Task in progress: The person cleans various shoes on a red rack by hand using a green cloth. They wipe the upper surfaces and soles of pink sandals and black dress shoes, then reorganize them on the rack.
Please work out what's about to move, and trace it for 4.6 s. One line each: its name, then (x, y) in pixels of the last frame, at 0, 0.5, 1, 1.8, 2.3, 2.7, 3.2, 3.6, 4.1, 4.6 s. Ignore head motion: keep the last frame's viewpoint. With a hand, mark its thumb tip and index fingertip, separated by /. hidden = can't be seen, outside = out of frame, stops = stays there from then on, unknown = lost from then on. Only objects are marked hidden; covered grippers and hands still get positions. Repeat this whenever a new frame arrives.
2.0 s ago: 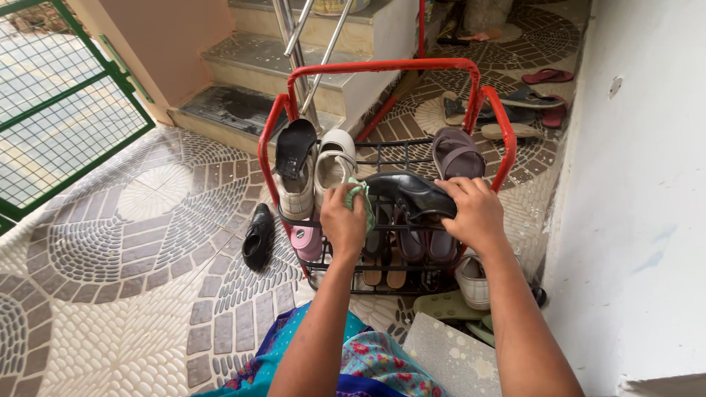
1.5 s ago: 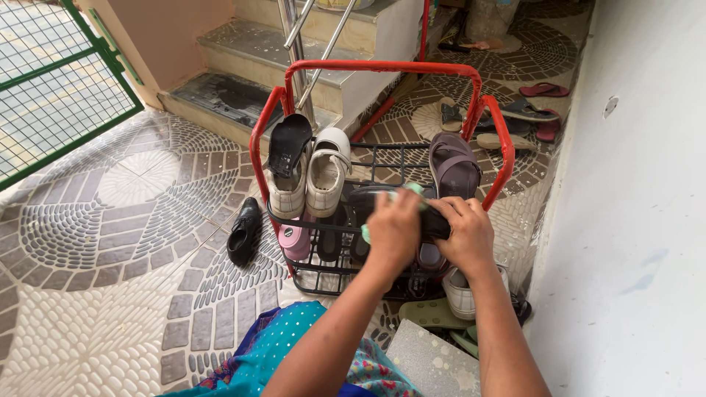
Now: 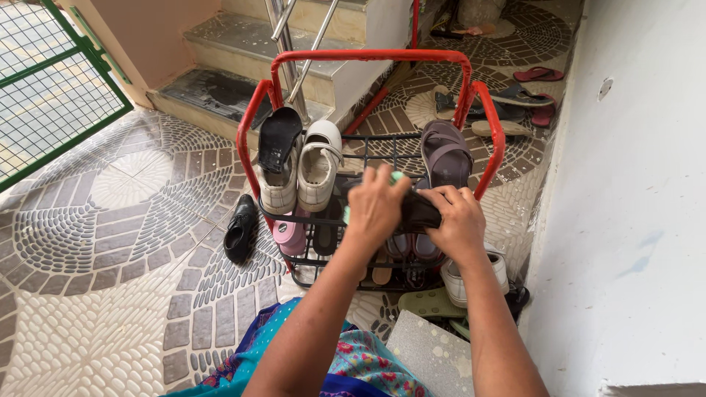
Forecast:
green cloth: (386, 184) (385, 196) (352, 186) (360, 189) (357, 200) (406, 200) (391, 206) (373, 203) (340, 197) (367, 193)
left hand: (400, 192)/(407, 186) (396, 192)/(402, 182) (356, 184)/(351, 183) (365, 184)/(363, 180) (353, 190)/(345, 182) (415, 210)/(421, 197) (407, 224)/(404, 212) (381, 219)/(384, 209) (345, 200)/(340, 188) (374, 201)/(375, 196)
right hand: (427, 228)/(421, 195) (425, 223)/(421, 194) (432, 227)/(421, 195) (432, 228)/(420, 194) (424, 213)/(424, 193) (429, 217)/(422, 193) (427, 215)/(420, 192) (419, 222)/(421, 194) (445, 209)/(426, 194) (411, 248)/(435, 229)

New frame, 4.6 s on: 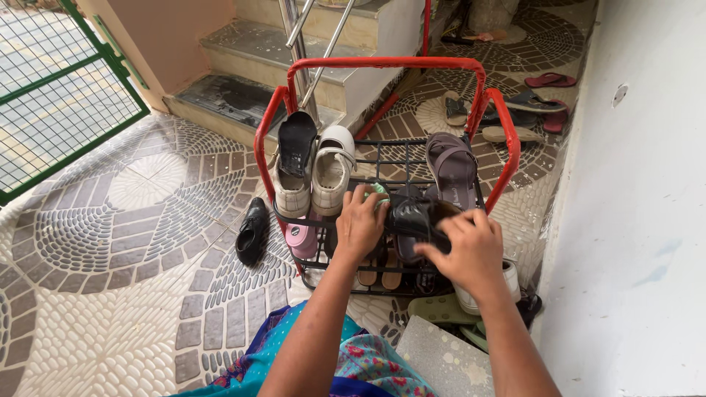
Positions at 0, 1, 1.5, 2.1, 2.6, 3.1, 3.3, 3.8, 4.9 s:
green cloth: (376, 194) (387, 198) (366, 185) (364, 189) (346, 203) (349, 207) (366, 215) (396, 214) (352, 174)
left hand: (384, 203)/(384, 197) (382, 202)/(385, 195) (365, 198)/(367, 183) (363, 204)/(359, 185) (375, 189)/(385, 187) (360, 225)/(368, 204) (366, 239)/(368, 210) (390, 201)/(391, 195) (353, 185)/(365, 172)
right hand: (420, 250)/(444, 231) (425, 241)/(442, 236) (424, 242)/(435, 232) (425, 245)/(434, 235) (425, 245)/(435, 235) (420, 237)/(435, 232) (421, 239)/(433, 227) (421, 242)/(431, 230) (425, 212)/(436, 225)

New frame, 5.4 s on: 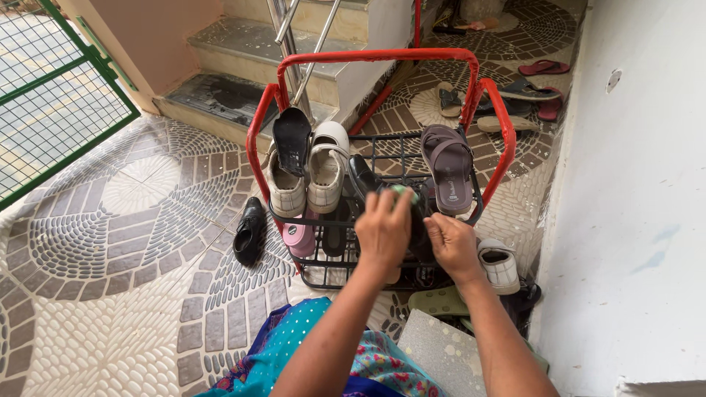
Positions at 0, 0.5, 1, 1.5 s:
green cloth: (400, 194) (400, 195) (378, 195) (381, 208)
left hand: (407, 204)/(410, 191) (400, 195)/(409, 190) (383, 186)/(383, 175) (383, 194)/(379, 189)
right hand: (425, 217)/(436, 227) (405, 226)/(420, 233) stops

